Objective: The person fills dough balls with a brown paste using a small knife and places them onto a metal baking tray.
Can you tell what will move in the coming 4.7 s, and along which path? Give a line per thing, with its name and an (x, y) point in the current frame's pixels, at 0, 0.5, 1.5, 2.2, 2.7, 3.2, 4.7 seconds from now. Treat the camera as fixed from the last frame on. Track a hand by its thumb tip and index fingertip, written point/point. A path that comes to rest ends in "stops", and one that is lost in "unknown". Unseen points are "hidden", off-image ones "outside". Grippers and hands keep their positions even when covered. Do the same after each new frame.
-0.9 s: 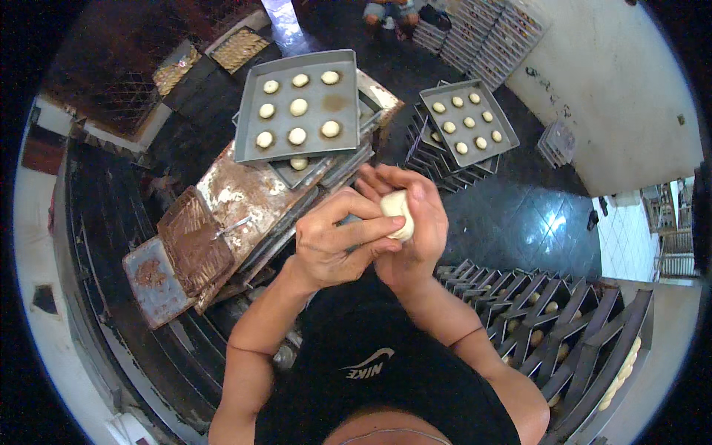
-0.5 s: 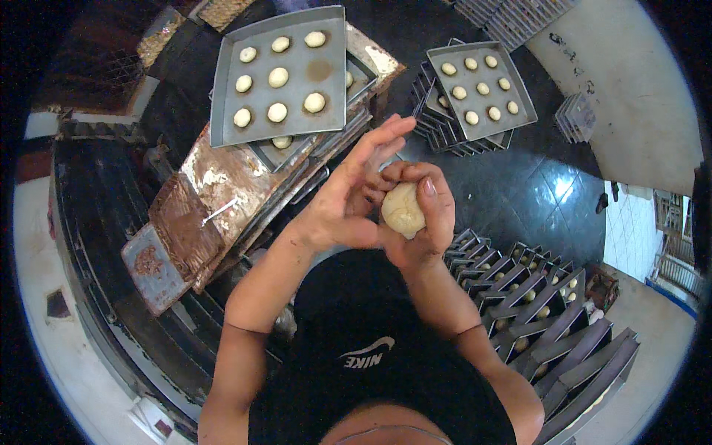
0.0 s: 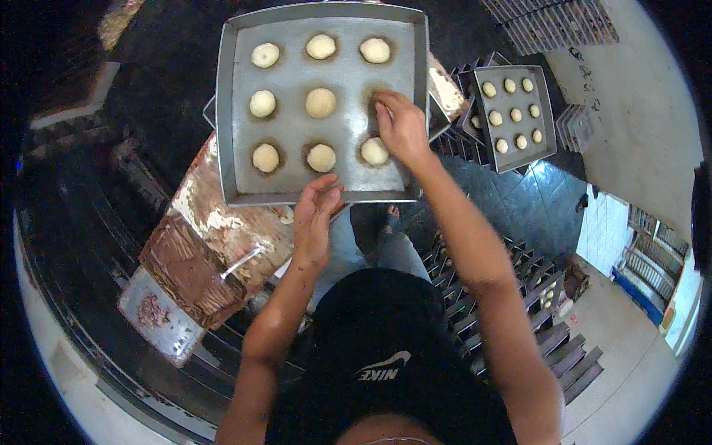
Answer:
pale round dough ball: (320, 102) (320, 102) (274, 311) (245, 339) (244, 342) (225, 342) (318, 322)
small metal knife: (241, 263) (242, 264) (242, 268) (202, 261) (225, 308) (207, 358) (238, 263)
left hand: (334, 192)/(335, 179) (289, 188)/(287, 175) (268, 330)/(249, 330) (233, 347)/(216, 347) (229, 347)/(217, 349) (208, 369)/(191, 361) (344, 365)/(315, 358)
right hand: (380, 110)/(380, 100) (330, 108)/(348, 85) (263, 279)/(254, 269) (214, 274)/(207, 275) (224, 313)/(221, 311) (202, 360)/(197, 365) (342, 387)/(341, 383)

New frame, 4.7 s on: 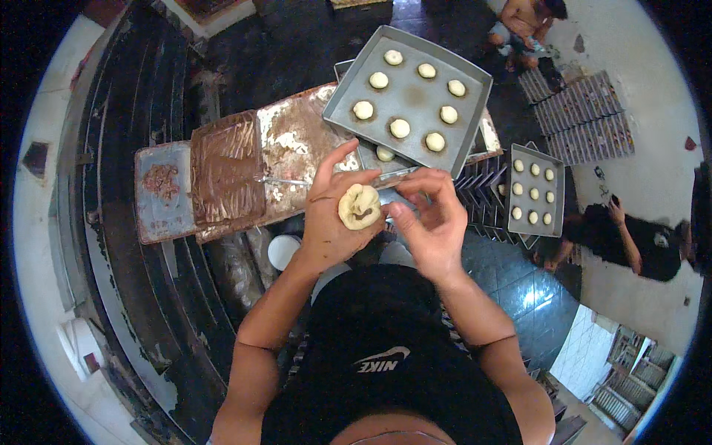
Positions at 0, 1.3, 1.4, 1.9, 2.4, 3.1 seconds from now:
pale round dough ball: (359, 207) (462, 308) (487, 306) (592, 289) (542, 220) hidden
left hand: (384, 215)/(377, 175) (486, 305)/(480, 299) (510, 305)/(507, 296) (582, 299)/(597, 272) (543, 234)/(552, 167) (402, 144)/(397, 128)
right hand: (381, 217)/(388, 204) (491, 302)/(482, 278) (506, 301)/(494, 271) (598, 288)/(602, 270) (556, 215)/(544, 204) (398, 94)/(401, 79)

